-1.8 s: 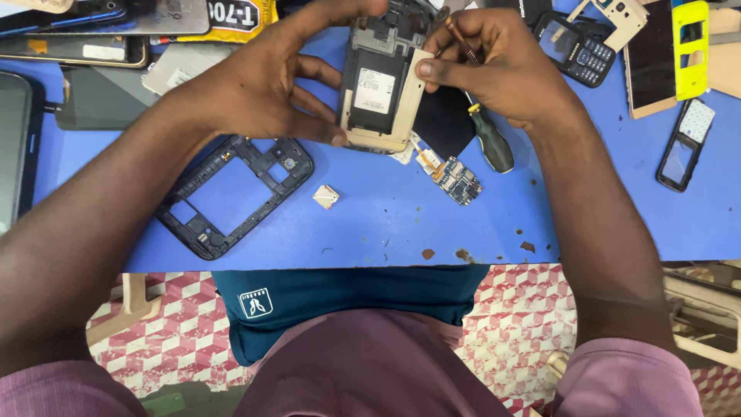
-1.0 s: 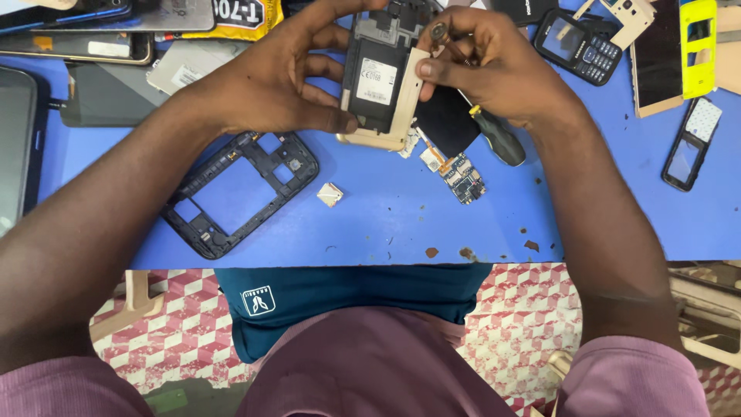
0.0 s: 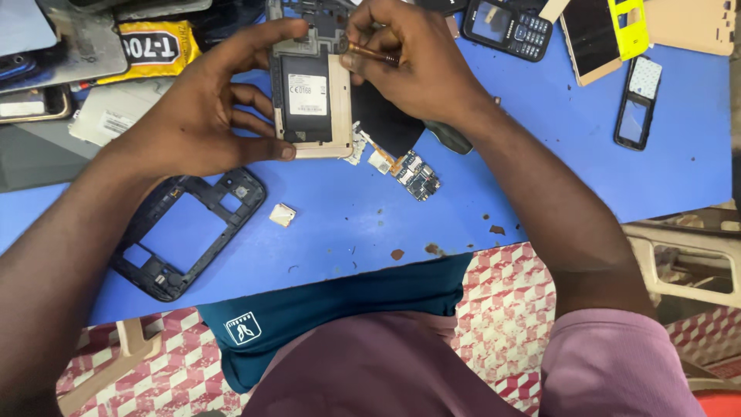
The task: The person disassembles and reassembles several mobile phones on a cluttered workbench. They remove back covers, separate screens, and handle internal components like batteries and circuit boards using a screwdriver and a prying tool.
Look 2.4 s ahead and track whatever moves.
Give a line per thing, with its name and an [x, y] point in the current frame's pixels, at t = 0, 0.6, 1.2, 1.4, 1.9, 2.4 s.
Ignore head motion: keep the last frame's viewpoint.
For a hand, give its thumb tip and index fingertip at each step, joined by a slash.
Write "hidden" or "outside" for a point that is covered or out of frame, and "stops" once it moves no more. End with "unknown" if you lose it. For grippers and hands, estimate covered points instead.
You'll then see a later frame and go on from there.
grey phone chassis with white label: [309, 72] [283, 39] [287, 33] [292, 27] [300, 27] [297, 34]
beige phone mid-frame: [324, 104] [297, 50] [297, 47] [303, 42] [309, 42] [309, 45]
copper precision screwdriver: [373, 53] [369, 17] [363, 30] [379, 22] [380, 30] [375, 24]
left hand: [290, 157]/[305, 26] [277, 120]/outside [277, 112]/outside [281, 114]/outside [281, 104]/outside [280, 102]/outside
right hand: [346, 59]/[355, 40] [345, 43]/[343, 34] [342, 59]/[343, 52] [344, 55]/[349, 50] [349, 54]/[354, 51] [350, 50]/[344, 53]

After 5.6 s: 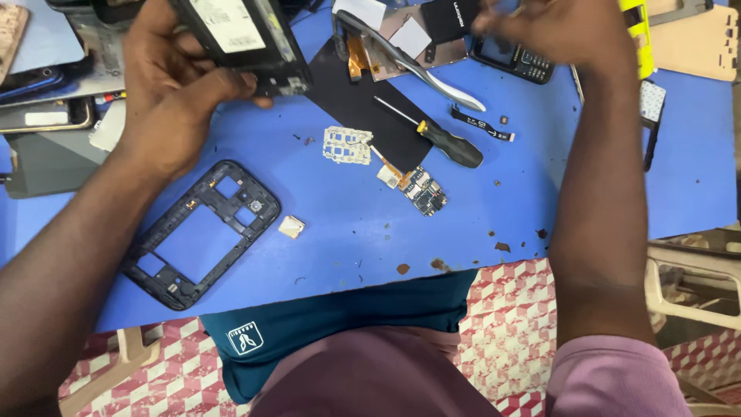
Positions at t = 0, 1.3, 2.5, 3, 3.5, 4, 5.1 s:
grey phone chassis with white label: [241, 29] [189, 53] [198, 64] [199, 67] [236, 73] [260, 82] [277, 114]
copper precision screwdriver: hidden hidden hidden [459, 4] outside [431, 75] [342, 134]
LCD screen with orange flex cable: [411, 44] [415, 42] [415, 17] [416, 23] [423, 35] [341, 96] [288, 94]
left hand: [243, 76]/[224, 5] outside/[267, 31] [160, 39]/[279, 37] [168, 49]/[266, 24] [208, 59]/[306, 46] [260, 121]/[316, 86] [318, 159]/[333, 92]
right hand: [473, 51]/[477, 3] [443, 70]/outside [456, 22]/outside [499, 1]/outside outside [392, 71]/[369, 79] [331, 111]/[304, 100]

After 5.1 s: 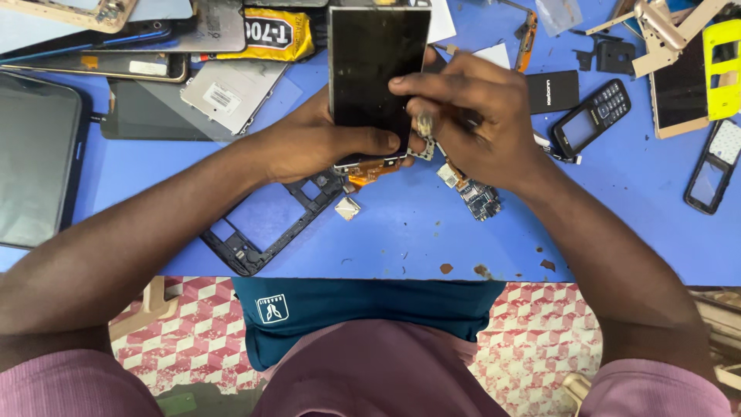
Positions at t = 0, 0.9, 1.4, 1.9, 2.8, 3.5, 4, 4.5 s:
grey phone chassis with white label: [365, 98] [351, 83] [359, 99] [377, 82] [371, 82] [354, 72] [342, 68] [347, 62]
copper precision screwdriver: [425, 125] [420, 184] [462, 107] [474, 102] [498, 33] [536, 40] [533, 43] [527, 35]
LCD screen with orange flex cable: [377, 81] [350, 72] [368, 87] [383, 97] [437, 102] [454, 66] [449, 52] [427, 56]
left hand: [395, 146]/[419, 86] [353, 38]/[402, 36] [365, 78]/[410, 90] [356, 164]/[419, 81] [369, 53]/[395, 18] [318, 7]/[399, 14] [360, 100]/[386, 59] [389, 83]/[382, 42]
right hand: [417, 103]/[399, 87] [386, 182]/[379, 135] [403, 161]/[413, 86] [412, 118]/[442, 35] [477, 91]/[435, 47] [502, 38]/[506, 41] [510, 24]/[516, 34] [479, 39]/[496, 41]

